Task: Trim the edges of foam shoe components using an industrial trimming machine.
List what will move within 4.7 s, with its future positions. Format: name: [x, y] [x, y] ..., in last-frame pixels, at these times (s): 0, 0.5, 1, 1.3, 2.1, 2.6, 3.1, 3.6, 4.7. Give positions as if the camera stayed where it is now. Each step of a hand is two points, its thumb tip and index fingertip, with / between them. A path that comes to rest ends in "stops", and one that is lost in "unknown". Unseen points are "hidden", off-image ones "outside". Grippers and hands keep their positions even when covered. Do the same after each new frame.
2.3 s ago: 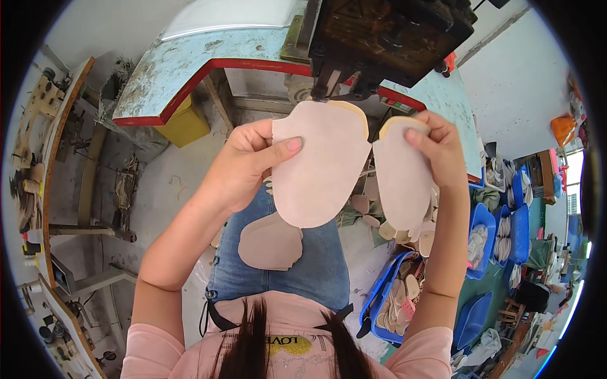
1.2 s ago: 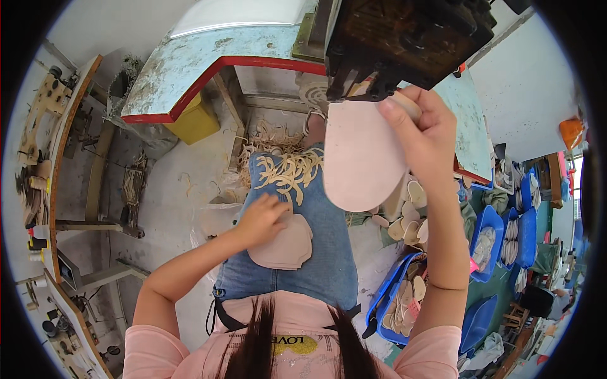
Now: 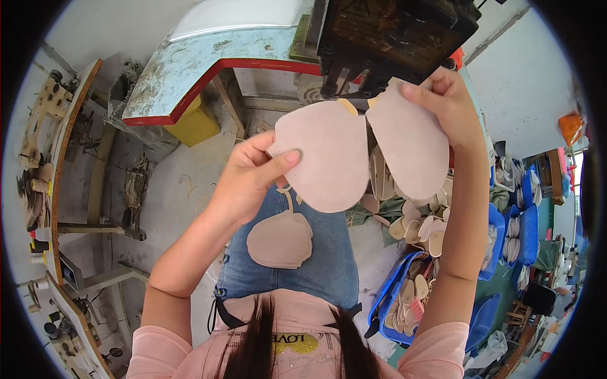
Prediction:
beige foam insole piece: [324, 154] [282, 125] [276, 244] [276, 244] [276, 244] [276, 244] hidden hidden hidden
beige foam insole piece: [411, 140] [383, 134] [342, 147] [309, 148] [328, 157] [276, 126] [275, 243] stops
beige foam insole piece: hidden hidden [356, 197] [349, 197] [408, 136] [377, 132] [337, 142] [309, 157] [348, 150]
beige foam insole piece: hidden hidden hidden hidden hidden hidden [364, 193] [370, 194] [415, 122]
left hand: [296, 153]/[303, 143] [253, 111]/[261, 99] [296, 176]/[298, 170] [323, 119]/[325, 127] [298, 157]/[306, 149] [251, 119]/[256, 104] [300, 162]/[302, 159] [310, 126]/[317, 129] [322, 175]/[331, 159]
right hand: [405, 89]/[404, 87] [381, 78]/[380, 73] [372, 112]/[380, 119] [347, 142]/[349, 134] [409, 83]/[406, 82] [390, 73]/[391, 70] [375, 122]/[382, 126] [381, 178]/[377, 166] [409, 60]/[402, 53]

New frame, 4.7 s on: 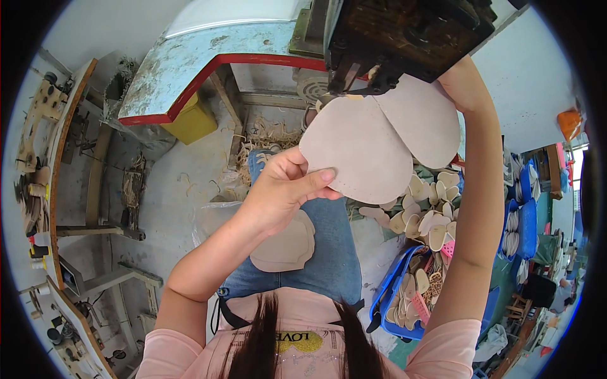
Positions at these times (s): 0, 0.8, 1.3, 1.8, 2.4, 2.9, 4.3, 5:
beige foam insole piece: [357, 148] [283, 246] [280, 244] [280, 244] [280, 244] hidden hidden hidden
beige foam insole piece: [420, 118] [364, 141] [308, 146] [332, 154] [323, 144] [283, 246] [284, 246] hidden
beige foam insole piece: hidden [400, 185] [333, 188] [419, 152] [404, 121] [356, 142] [348, 149] [281, 245]
beige foam insole piece: hidden hidden hidden hidden hidden [387, 191] [419, 117] [354, 140]
left hand: [328, 173]/[336, 156] [292, 219]/[295, 206] [320, 118]/[322, 121] [308, 133]/[314, 128] [287, 142]/[293, 130] [296, 216]/[301, 205] [315, 165]/[325, 147] [299, 190]/[301, 179]
right hand: [414, 56]/[406, 49] [385, 99]/[392, 101] [346, 173]/[340, 150] [418, 106]/[419, 106] [398, 59]/[393, 51] [384, 99]/[391, 102] [422, 53]/[416, 44] [381, 103]/[389, 104]

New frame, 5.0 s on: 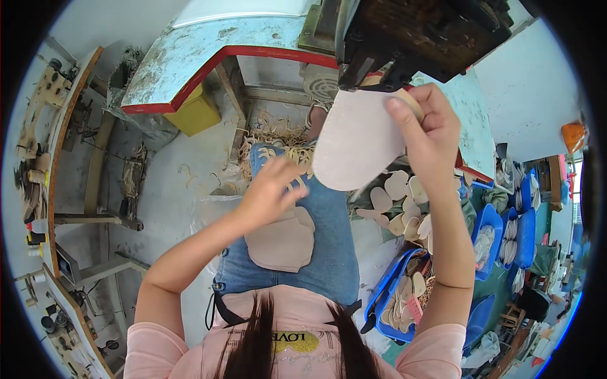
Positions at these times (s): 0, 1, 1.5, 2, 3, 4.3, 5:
beige foam insole piece: [360, 137] [343, 155] [338, 141] [283, 241] [280, 241] [280, 241] hidden
beige foam insole piece: hidden [431, 144] [416, 118] [384, 146] [340, 154] [322, 141] [282, 242]
beige foam insole piece: hidden hidden hidden hidden [426, 158] [415, 123] [352, 133]
beige foam insole piece: hidden hidden hidden hidden hidden [381, 150] [360, 187]
left hand: [301, 187]/[303, 175] [317, 139]/[324, 128] [305, 152]/[311, 137] [290, 222]/[297, 210] [319, 132]/[326, 126] [290, 146]/[297, 132] [309, 138]/[315, 138]
right hand: [390, 102]/[397, 104] [427, 95]/[429, 95] [417, 55]/[410, 46] [397, 96]/[401, 101] [431, 116]/[430, 116] [412, 60]/[407, 54] [389, 113]/[394, 119]

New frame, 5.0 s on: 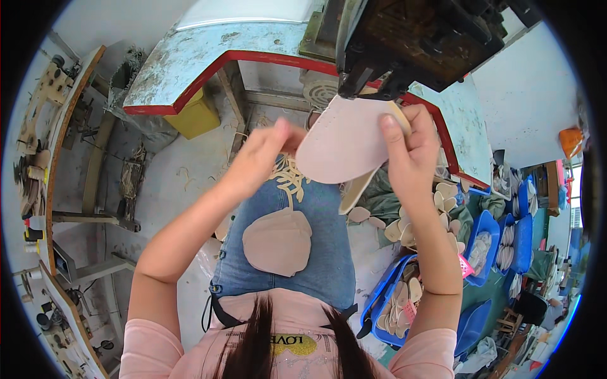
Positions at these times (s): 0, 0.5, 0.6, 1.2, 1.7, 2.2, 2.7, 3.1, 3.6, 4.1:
beige foam insole piece: [347, 138] [325, 155] [338, 161] [356, 153] [280, 131] [278, 245] [278, 245] [278, 245] [278, 245] hidden
beige foam insole piece: [356, 191] [366, 198] [400, 188] [419, 130] [396, 139] [338, 133] [320, 149] [349, 161] [349, 153] [282, 242]
beige foam insole piece: hidden hidden hidden hidden hidden [333, 187] [323, 195] [413, 167] [412, 125] [382, 153]
left hand: [307, 143]/[312, 143] [319, 121]/[324, 126] [324, 128]/[330, 128] [327, 171]/[336, 153] [261, 126]/[272, 115] [313, 137]/[315, 133] [317, 123]/[322, 123] [317, 134]/[322, 125] [319, 164]/[326, 148] [287, 206]/[294, 202]
right hand: [385, 119]/[390, 125] [381, 178]/[379, 171] [406, 161]/[408, 155] [408, 69]/[408, 64] [398, 86]/[396, 80] [370, 119]/[374, 126] [346, 190]/[336, 165] [420, 131]/[421, 128] [407, 62]/[403, 57] [396, 103]/[399, 107]

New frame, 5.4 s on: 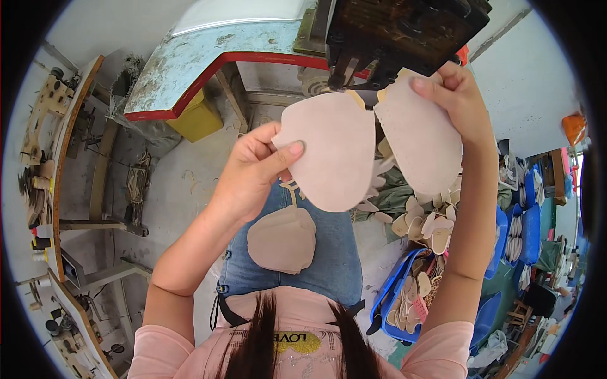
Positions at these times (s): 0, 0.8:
beige foam insole piece: [328, 150] [287, 175]
beige foam insole piece: [420, 135] [393, 141]
left hand: [301, 143]/[309, 133] [271, 148]/[281, 140]
right hand: [416, 83]/[416, 83] [391, 87]/[396, 85]

